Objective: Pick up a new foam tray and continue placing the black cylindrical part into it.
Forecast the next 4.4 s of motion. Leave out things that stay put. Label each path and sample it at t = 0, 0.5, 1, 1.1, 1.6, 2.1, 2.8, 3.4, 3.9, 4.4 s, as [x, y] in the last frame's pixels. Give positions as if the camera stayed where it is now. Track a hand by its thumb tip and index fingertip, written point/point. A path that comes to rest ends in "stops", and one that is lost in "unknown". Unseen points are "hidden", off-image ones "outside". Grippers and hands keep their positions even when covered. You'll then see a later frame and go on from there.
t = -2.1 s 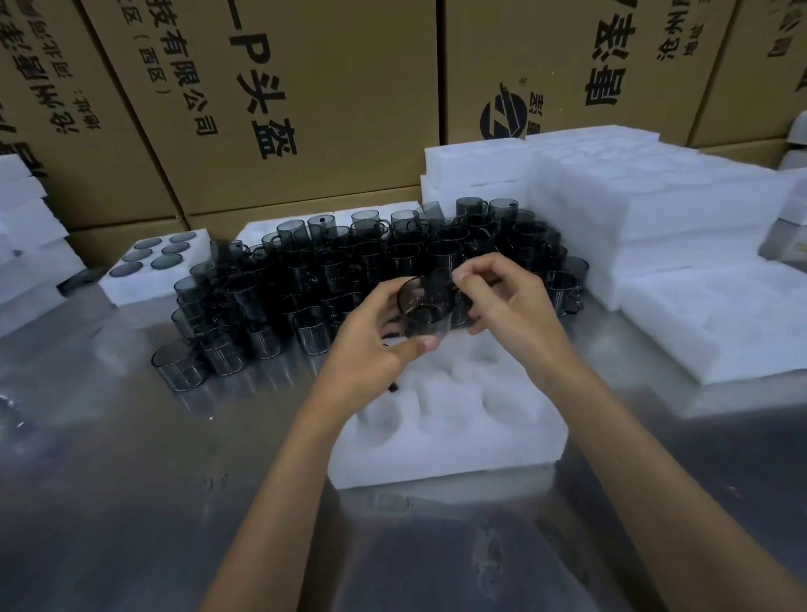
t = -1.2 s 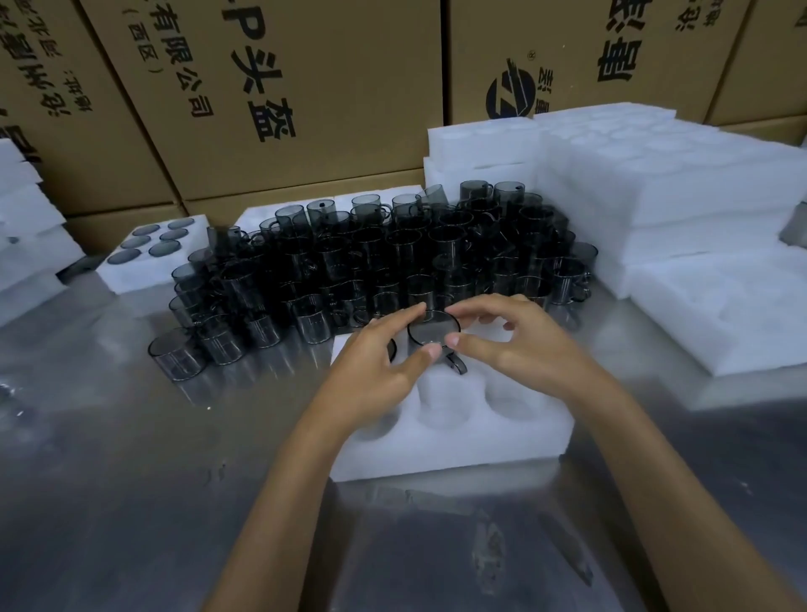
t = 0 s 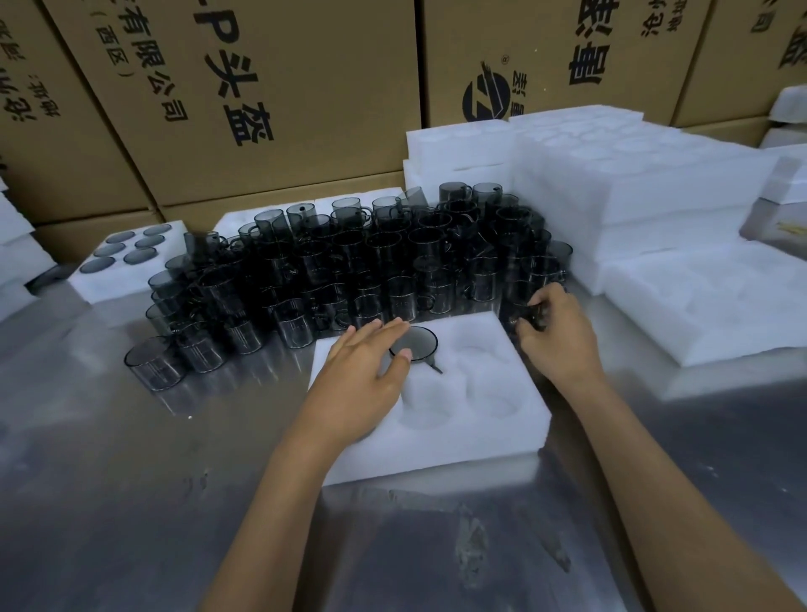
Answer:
smoky black glass cup: [527, 307] [429, 275] [412, 319] [419, 320] [485, 315] [498, 325] [491, 333] [478, 335] stops
smoky black glass cup: hidden hidden hidden hidden hidden hidden [540, 279] [540, 279] [524, 274] [448, 288]
left hand: [406, 346]/[410, 313] [402, 327]/[378, 259] [428, 349]/[399, 290] [439, 352]/[406, 296] [484, 342]/[456, 298] [486, 335]/[466, 306] [467, 334]/[463, 314] [449, 334]/[465, 315] [438, 325]/[448, 292] [449, 322]/[431, 268]
right hand: [519, 323]/[527, 307] [451, 311]/[448, 282] [453, 327]/[421, 280] [459, 319]/[428, 285] [484, 296]/[481, 294] [497, 305]/[492, 312] [482, 327]/[487, 317] [526, 309]/[549, 267] [501, 295]/[536, 253] [444, 324]/[459, 249]

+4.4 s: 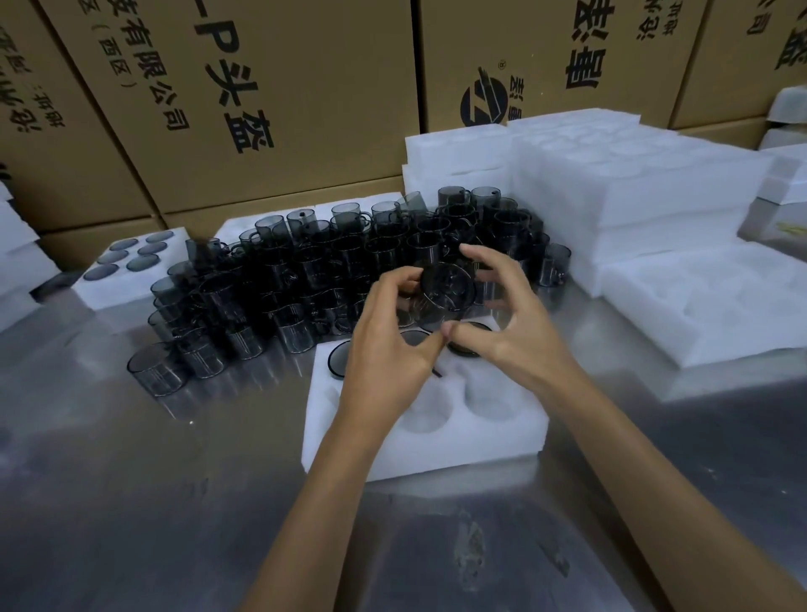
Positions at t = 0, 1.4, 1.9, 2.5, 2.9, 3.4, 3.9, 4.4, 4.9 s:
white foam tray: [424, 401] [424, 401] [424, 401] [411, 378] stops
smoky black glass cup: [445, 293] [494, 384] [493, 384] [473, 362] stops
smoky black glass cup: hidden hidden hidden hidden hidden hidden hidden [408, 250] [428, 299]
left hand: [446, 326]/[427, 273] [475, 372]/[473, 363] [464, 371]/[406, 336] [450, 352]/[424, 321] [455, 354]/[417, 303] [456, 352]/[419, 313] [429, 300]/[400, 291] [428, 262]/[424, 251] [445, 319]/[424, 312]
right hand: [441, 328]/[456, 254] [494, 428]/[472, 354] [495, 352]/[486, 327] [471, 332]/[465, 311] [474, 338]/[470, 313] [475, 336]/[473, 308] [502, 323]/[485, 319] [507, 315]/[495, 307] [452, 305]/[451, 283]

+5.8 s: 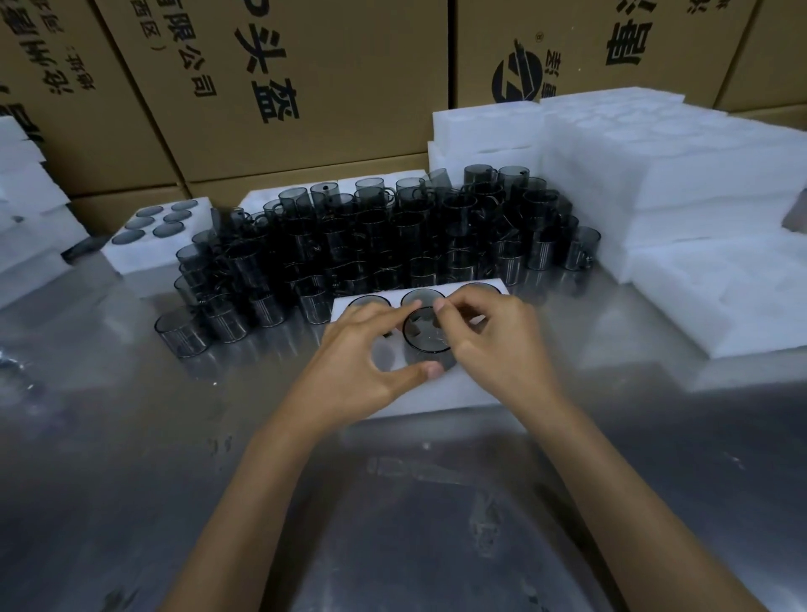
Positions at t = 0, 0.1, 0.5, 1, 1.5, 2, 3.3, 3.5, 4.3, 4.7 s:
smoky black glass cup: hidden hidden hidden hidden [240, 268] [241, 268] [360, 345] [358, 348] [360, 354] [361, 354]
left hand: [450, 363]/[421, 299] [436, 346]/[424, 303] [415, 338]/[402, 283] [416, 342]/[376, 287] [408, 339]/[375, 285] [254, 277]/[235, 251] [342, 324]/[346, 309] [342, 326]/[343, 307] [342, 336]/[341, 300] [343, 341]/[349, 312]
right hand: [438, 304]/[432, 318] [442, 306]/[436, 319] [443, 321]/[438, 327] [440, 321]/[438, 273] [439, 322]/[435, 300] [437, 320]/[434, 300] [371, 375]/[348, 319] [358, 345]/[343, 311] [380, 332]/[350, 305] [381, 336]/[358, 317]

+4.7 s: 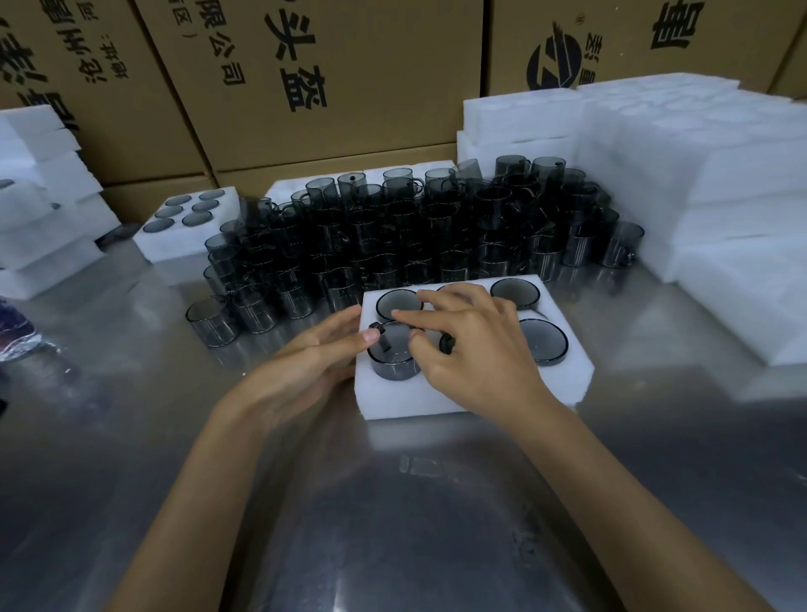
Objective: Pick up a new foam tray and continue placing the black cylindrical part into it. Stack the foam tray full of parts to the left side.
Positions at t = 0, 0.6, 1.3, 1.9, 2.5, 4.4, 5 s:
white foam tray: [470, 350] [470, 350] [470, 350] [470, 350] [467, 350] [193, 193] [181, 201]
smoky black glass cup: [395, 351] [396, 354] [398, 352] [401, 354] [180, 193] stops
left hand: [376, 336]/[379, 306] [388, 347]/[386, 314] [383, 338]/[383, 309] [391, 318]/[370, 310] [382, 323]/[391, 320] [180, 209]/[143, 211] [310, 236]/[289, 222]
right hand: [415, 332]/[391, 311] [420, 342]/[397, 323] [425, 343]/[419, 330] [428, 346]/[423, 341] [543, 297]/[544, 332] [336, 312]/[366, 340] [365, 301]/[373, 347]

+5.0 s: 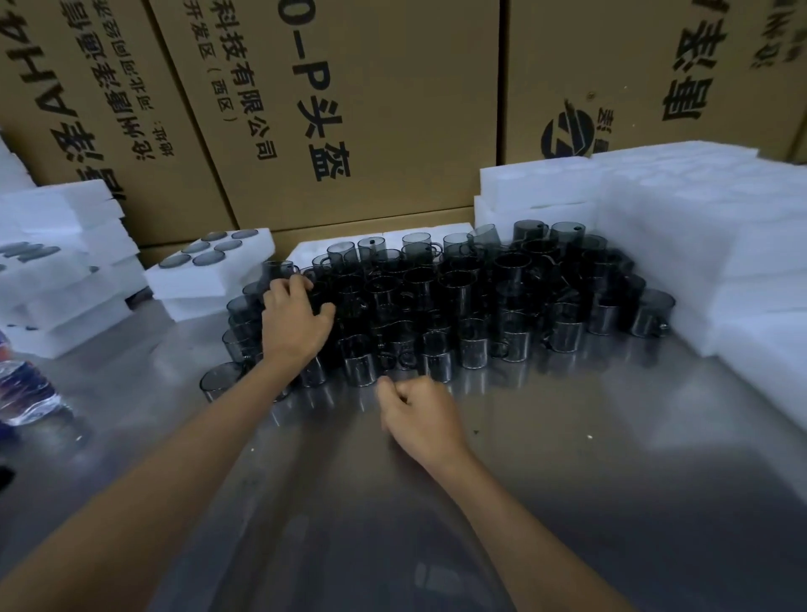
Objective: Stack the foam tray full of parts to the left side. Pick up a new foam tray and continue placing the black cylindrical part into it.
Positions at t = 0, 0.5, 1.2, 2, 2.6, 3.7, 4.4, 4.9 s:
white foam tray: [775, 360] [775, 360] [775, 360] [797, 482] [569, 548] [510, 511] stops
smoky black glass cup: [306, 303] [332, 332] [459, 418] [444, 415] [381, 382] [427, 384] [421, 399] [426, 410]
left hand: [329, 302]/[309, 289] [357, 327]/[344, 324] [474, 434]/[468, 387] [460, 418]/[449, 374] [405, 379]/[386, 380] [462, 402]/[419, 331] [405, 386]/[412, 371] [412, 410]/[407, 373]
right hand: [381, 375]/[389, 425] [433, 387]/[418, 447] [533, 429]/[529, 414] [595, 448]/[602, 413] [408, 475]/[430, 497] [443, 356]/[433, 360] [444, 373]/[432, 347] [435, 388]/[430, 366]

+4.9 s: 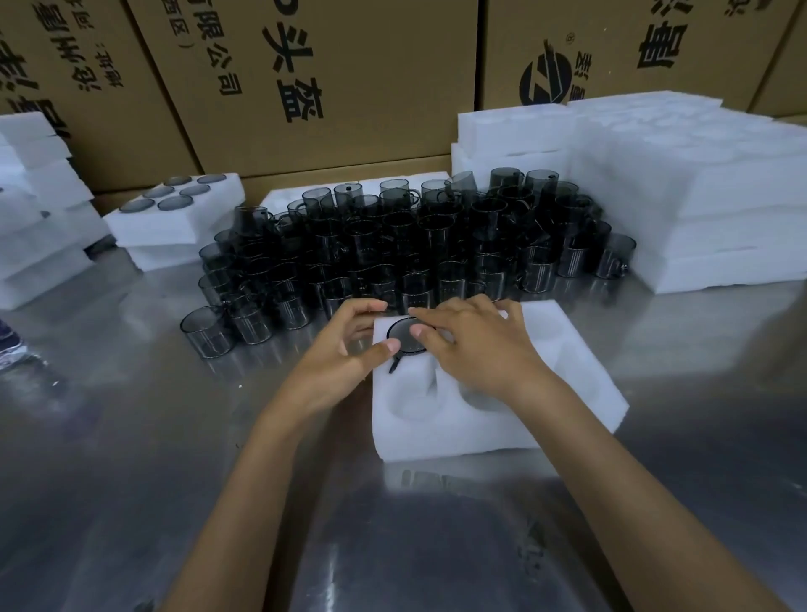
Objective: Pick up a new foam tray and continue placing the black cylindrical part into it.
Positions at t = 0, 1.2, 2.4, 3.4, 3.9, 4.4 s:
smoky black glass cup: hidden [355, 273] [448, 293] [450, 321] [448, 323] [451, 331]
left hand: [395, 340]/[389, 307] [357, 294]/[358, 283] [432, 320]/[424, 270] [420, 328]/[431, 294] [433, 336]/[426, 295] [431, 339]/[434, 302]
right hand: [416, 319]/[410, 302] [503, 280]/[495, 270] [435, 321]/[458, 279] [433, 332]/[453, 318] [475, 295]/[465, 290] [476, 307]/[471, 291]

